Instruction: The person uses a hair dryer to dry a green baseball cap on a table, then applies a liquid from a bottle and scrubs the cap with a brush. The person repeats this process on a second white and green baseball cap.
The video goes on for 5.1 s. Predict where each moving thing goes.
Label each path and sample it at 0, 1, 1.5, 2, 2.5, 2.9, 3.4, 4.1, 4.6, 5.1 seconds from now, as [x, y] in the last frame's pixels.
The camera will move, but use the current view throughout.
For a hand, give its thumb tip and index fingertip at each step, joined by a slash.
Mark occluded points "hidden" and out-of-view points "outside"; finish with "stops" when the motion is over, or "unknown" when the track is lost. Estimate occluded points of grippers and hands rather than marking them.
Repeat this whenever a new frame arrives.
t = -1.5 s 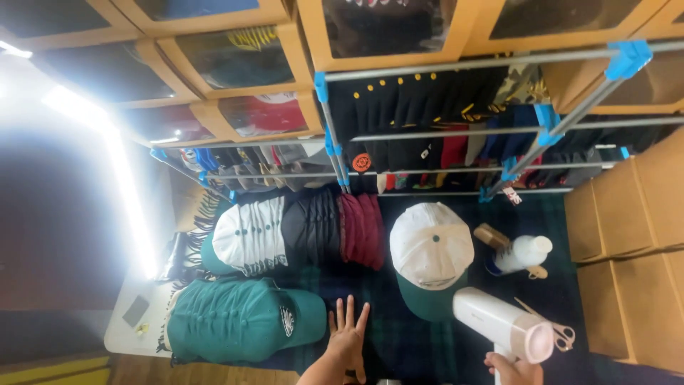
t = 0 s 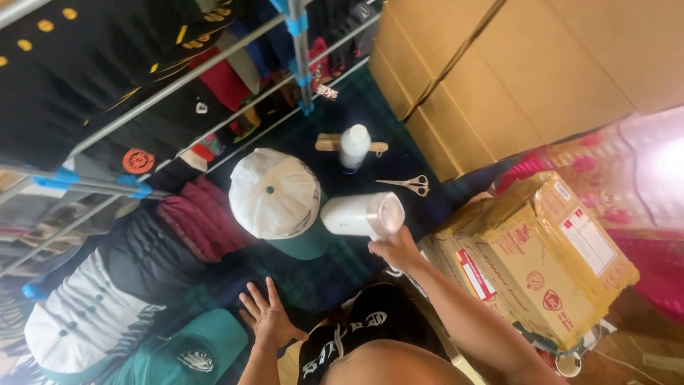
white handheld dryer/steamer: [362, 215] [364, 214] [365, 197] [323, 278] [295, 285] [301, 282] [361, 255] [370, 242] [368, 241] [285, 282]
right hand: [369, 249]/[369, 230] [373, 245]/[370, 225] [370, 231]/[372, 223] [344, 296]/[344, 277] [317, 298]/[322, 286] [325, 298]/[326, 287] [376, 277]/[382, 262] [379, 265]/[384, 254] [379, 266]/[383, 252] [308, 297]/[312, 281]

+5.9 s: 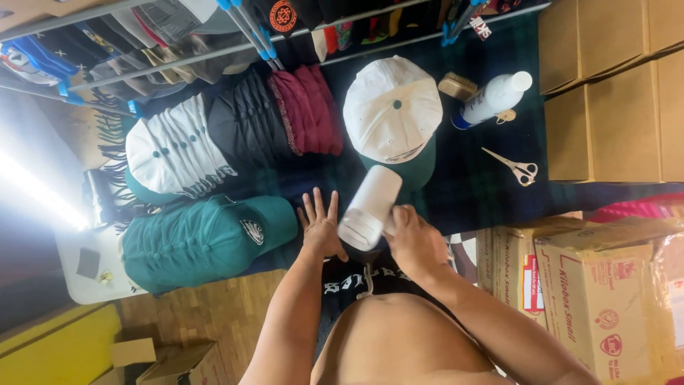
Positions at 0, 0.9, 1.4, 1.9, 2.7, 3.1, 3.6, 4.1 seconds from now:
white handheld dryer/steamer: [370, 206] [471, 167] [474, 158] [408, 213] [448, 194] [465, 171] [367, 206] [464, 193]
right hand: [386, 233]/[398, 217] [461, 194]/[462, 190] [463, 184]/[464, 182] [417, 240]/[428, 228] [443, 217]/[458, 210] [455, 198]/[456, 194] [387, 225]/[394, 216] [454, 218]/[461, 217]

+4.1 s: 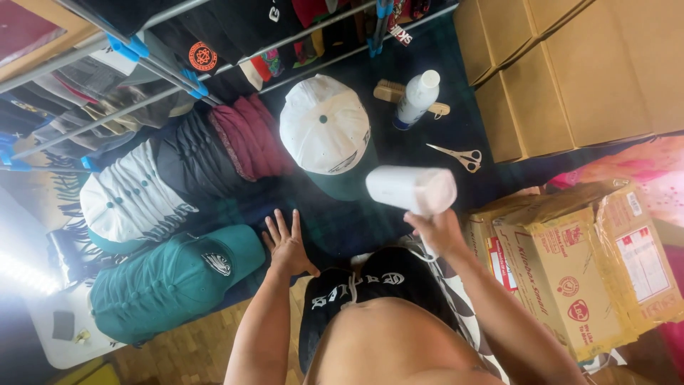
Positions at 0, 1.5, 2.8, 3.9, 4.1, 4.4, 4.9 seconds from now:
white handheld dryer/steamer: [410, 189] [447, 169] stops
white baseball cap with green brim: [326, 133] [328, 132] [242, 133] [216, 250] [212, 281] [192, 279] [156, 243]
white and blue Faultless spray bottle: [417, 99] [417, 99] [417, 99] [284, 198] [226, 186] [214, 165] [237, 128]
left hand: [320, 279]/[293, 211] [318, 189]/[317, 182] [277, 194]/[261, 201] [219, 220]/[217, 187] [208, 228]/[210, 188] [252, 235]/[186, 181] [237, 194]/[173, 153]
right hand: [404, 215]/[413, 213] [373, 171]/[374, 158] [337, 147]/[319, 127] [284, 211]/[267, 165] [222, 193]/[209, 141] [198, 176]/[208, 105] [222, 189]/[254, 138]

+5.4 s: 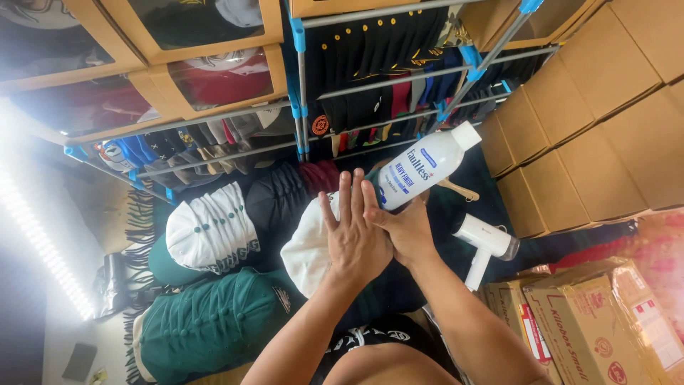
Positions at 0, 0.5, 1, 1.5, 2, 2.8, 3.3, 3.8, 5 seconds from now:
white baseball cap with green brim: [315, 241] [321, 224] [348, 204] [373, 166] [387, 151] [376, 148] [330, 152] [282, 183] [336, 176]
white and blue Faultless spray bottle: [420, 168] [435, 187] [462, 213] [449, 245] [431, 252] [417, 243] [398, 245] [385, 237] [422, 255]
left hand: [376, 215]/[366, 177] [398, 280]/[385, 262] [370, 227]/[385, 206] [425, 199]/[428, 207] [410, 191]/[428, 196] [379, 188]/[379, 169] [325, 179]/[356, 164] [295, 206]/[335, 181] [332, 190]/[362, 174]
right hand: [358, 207]/[382, 177] [373, 214]/[396, 190] [394, 224]/[419, 185] [430, 240]/[417, 200] [420, 242]/[413, 203] [412, 229]/[418, 211] [369, 231]/[388, 184] [405, 224]/[412, 173] [385, 241]/[402, 195]

